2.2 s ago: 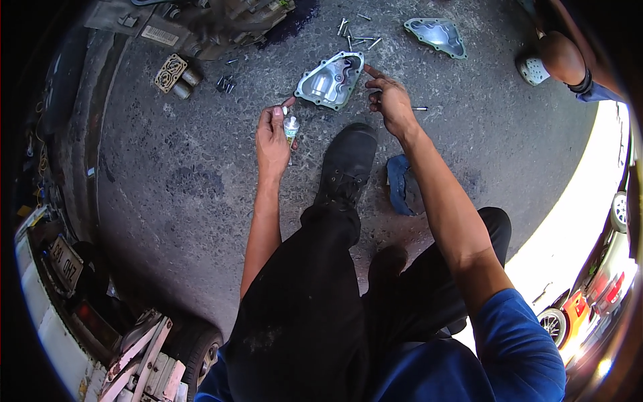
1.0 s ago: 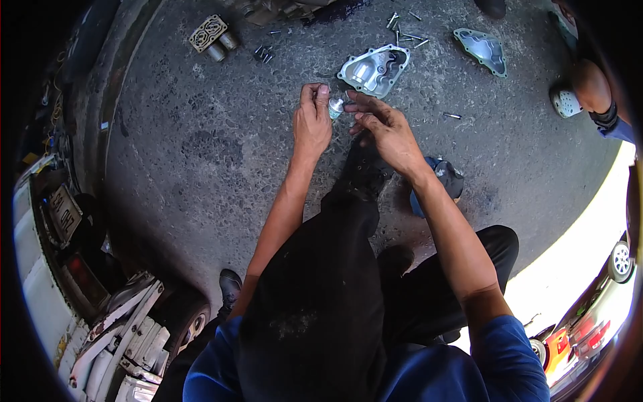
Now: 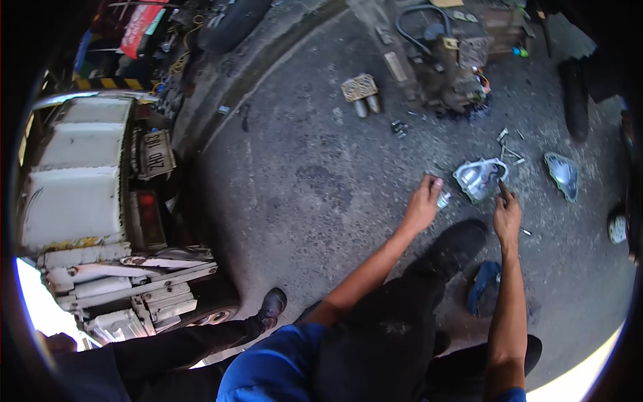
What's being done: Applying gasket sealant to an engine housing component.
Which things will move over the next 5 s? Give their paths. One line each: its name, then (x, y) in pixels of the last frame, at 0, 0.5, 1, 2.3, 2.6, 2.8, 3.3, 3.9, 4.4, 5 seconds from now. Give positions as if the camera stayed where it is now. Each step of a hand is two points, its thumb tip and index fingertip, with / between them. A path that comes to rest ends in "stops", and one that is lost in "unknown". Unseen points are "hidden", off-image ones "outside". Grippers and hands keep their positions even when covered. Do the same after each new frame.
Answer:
small silver sealant tube: (443, 200) (393, 162) (204, 64) (421, 198) (421, 199) (419, 198) (418, 198) (428, 195) stops
left hand: (439, 179)/(435, 183) (377, 143)/(382, 147) (186, 57)/(187, 63) (423, 173)/(427, 175) (422, 175)/(426, 178) (419, 174)/(424, 176) (420, 174)/(425, 176) (429, 171)/(432, 178) stops
right hand: (500, 196)/(500, 181) (504, 187)/(507, 168) (507, 203)/(510, 188) (494, 191)/(496, 181) (495, 190)/(497, 178) (490, 197)/(491, 184) (489, 196)/(492, 183) (482, 205)/(484, 191) stops

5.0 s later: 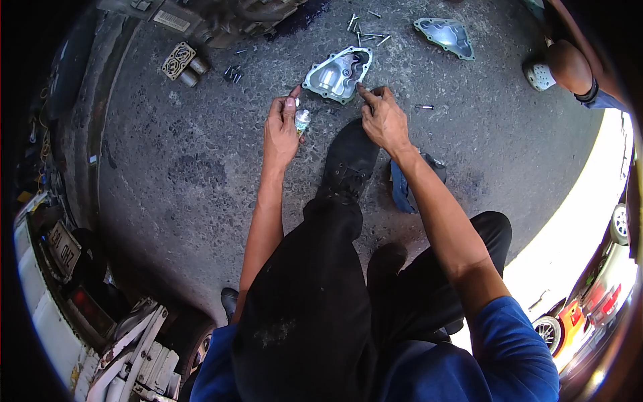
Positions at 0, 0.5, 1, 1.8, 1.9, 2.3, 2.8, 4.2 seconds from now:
right hand: (366, 106)/(361, 87) (368, 103)/(361, 84) (366, 107)/(361, 87) (359, 110)/(357, 90) (361, 108)/(359, 89) (362, 109)/(360, 90) (357, 122)/(353, 104) (352, 122)/(360, 101)

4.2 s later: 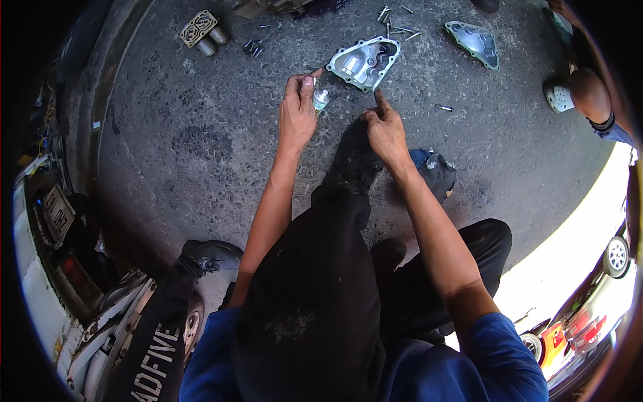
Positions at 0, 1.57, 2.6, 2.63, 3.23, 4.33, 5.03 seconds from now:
right hand: (368, 113)/(379, 93) (351, 105)/(362, 89) (354, 113)/(360, 88) (354, 113)/(361, 88) (367, 114)/(372, 92) (369, 115)/(375, 93) (351, 108)/(357, 86)

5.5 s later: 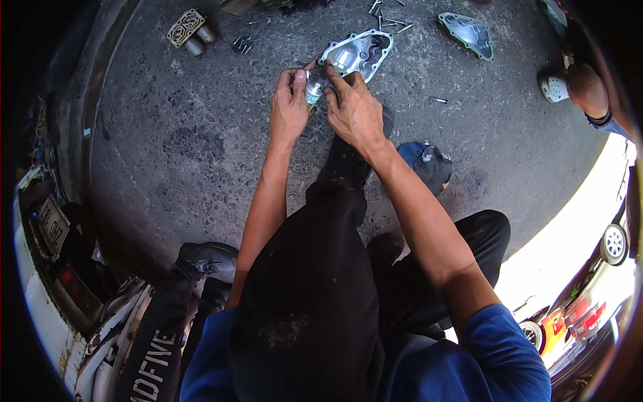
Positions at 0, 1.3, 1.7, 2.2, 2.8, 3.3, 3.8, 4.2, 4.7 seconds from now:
small silver sealant tube: (313, 94) (313, 95) (314, 95) (316, 94) (315, 95) (297, 104) stops
small white tube cap: (307, 73) (307, 75) (310, 74) (311, 74) (311, 74) (294, 75) stops
left hand: (300, 68)/(308, 72) (302, 69)/(309, 77) (304, 69)/(312, 74) (304, 68)/(311, 75) (305, 70)/(312, 78) (284, 70)/(303, 72) stops
right hand: (330, 93)/(331, 67) (346, 92)/(342, 69) (344, 93)/(342, 72) (357, 78)/(349, 68) (333, 102)/(340, 77) (320, 89)/(323, 62) (348, 63)/(360, 40) (354, 60)/(364, 39) (372, 56)/(379, 37)

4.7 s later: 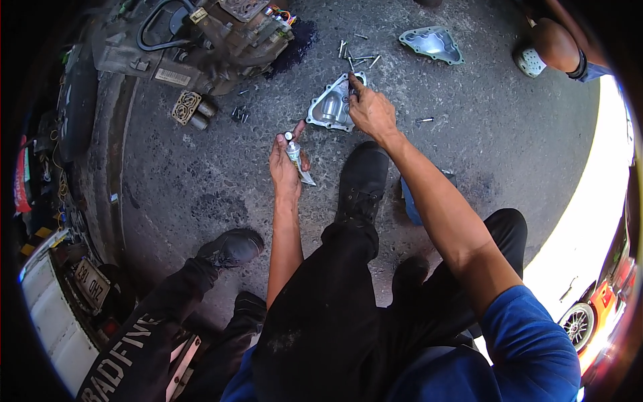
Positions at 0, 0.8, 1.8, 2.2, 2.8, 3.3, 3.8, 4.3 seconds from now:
small silver sealant tube: (296, 160) (296, 160) (297, 158) (296, 158) (298, 157) (300, 159) (329, 140) (340, 147)
small white tube cap: (288, 136) (288, 135) (289, 134) (287, 135) (290, 133) (283, 138) (300, 134) (316, 142)
left hand: (277, 133)/(293, 133) (276, 133)/(293, 134) (276, 132)/(294, 131) (275, 134)/(293, 131) (279, 132)/(294, 133) (277, 137)/(292, 135) (292, 133)/(299, 129) (319, 142)/(322, 138)
right hand: (352, 98)/(354, 77) (376, 83)/(366, 72) (368, 120)/(366, 100) (356, 128)/(351, 109) (319, 139)/(314, 110) (318, 159)/(323, 130) (324, 149)/(331, 103) (339, 158)/(331, 109)

